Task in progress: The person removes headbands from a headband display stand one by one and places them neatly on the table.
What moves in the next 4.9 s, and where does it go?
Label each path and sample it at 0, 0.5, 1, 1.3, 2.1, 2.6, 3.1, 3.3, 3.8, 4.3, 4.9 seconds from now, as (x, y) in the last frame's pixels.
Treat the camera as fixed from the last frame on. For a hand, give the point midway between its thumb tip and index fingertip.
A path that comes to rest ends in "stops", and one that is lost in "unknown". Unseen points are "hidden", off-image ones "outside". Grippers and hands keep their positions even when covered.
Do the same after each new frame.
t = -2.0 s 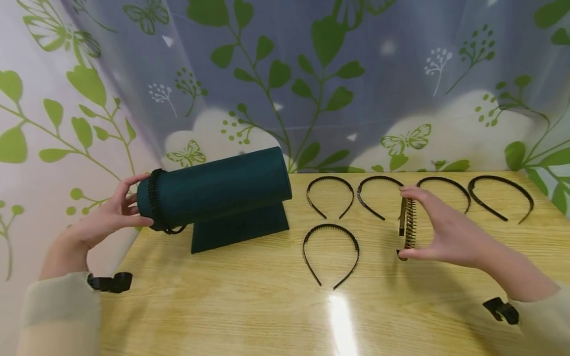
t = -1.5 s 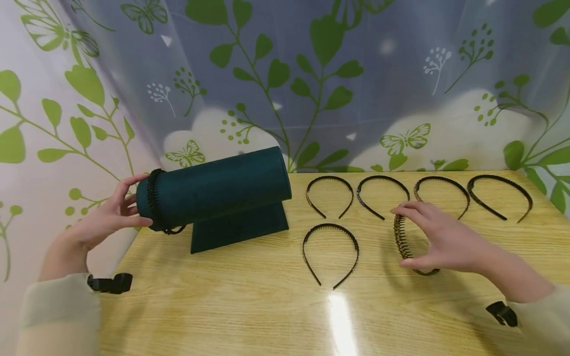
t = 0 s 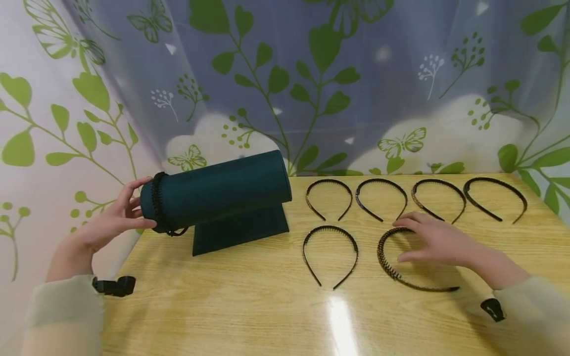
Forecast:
bronze toothed headband: (382, 255) (382, 254) (372, 242) (377, 230) (387, 222) stops
right hand: (389, 238) (419, 237) (421, 246) (424, 256) (423, 265) (417, 243) (336, 198) (297, 180) (222, 170) (168, 187) (158, 191)

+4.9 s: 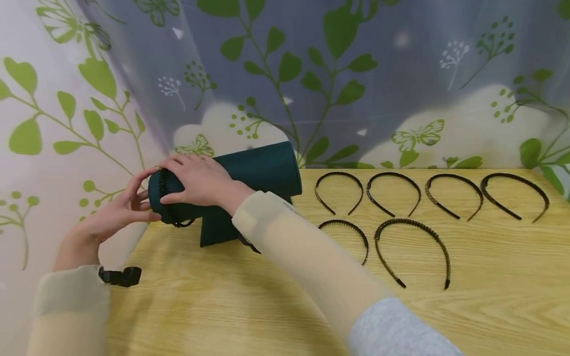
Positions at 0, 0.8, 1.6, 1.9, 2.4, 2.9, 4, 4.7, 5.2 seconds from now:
black toothed headband: (165, 191) (181, 185) (239, 173) (248, 171) (265, 162) (283, 157) (288, 163) (289, 169) (290, 169)
right hand: (166, 182) (175, 190) (230, 176) (240, 171) (255, 161) (273, 158) (274, 161) (281, 169) (280, 168)

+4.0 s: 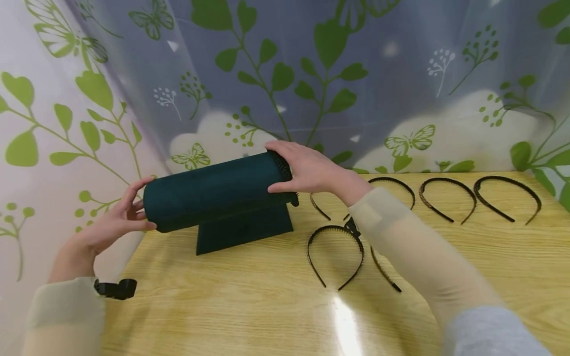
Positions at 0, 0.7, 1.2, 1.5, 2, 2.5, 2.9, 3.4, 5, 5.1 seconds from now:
black toothed headband: (281, 169) (283, 175) (284, 175) (292, 169) (303, 167) (304, 167) (309, 170) (344, 166) hidden outside
right hand: (268, 167) (274, 175) (273, 174) (279, 169) (290, 171) (292, 172) (296, 175) (328, 177) unknown

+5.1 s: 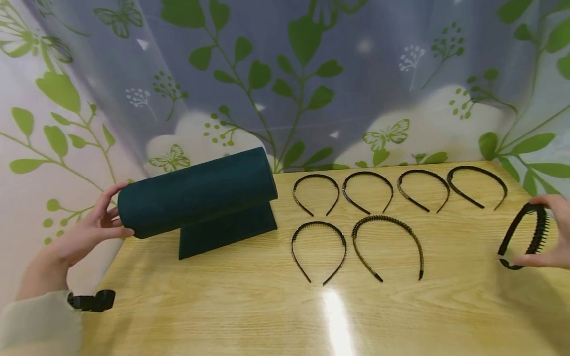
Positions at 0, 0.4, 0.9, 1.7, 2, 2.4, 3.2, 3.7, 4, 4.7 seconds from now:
black toothed headband: (541, 223) (501, 222) (470, 220) (444, 233) (443, 235) (444, 235) (438, 226) (447, 220) (449, 218) (446, 215)
right hand: (506, 230) (481, 221) (453, 217) (428, 228) (439, 221) (472, 220) (484, 235) (487, 246) (483, 247) (479, 240)

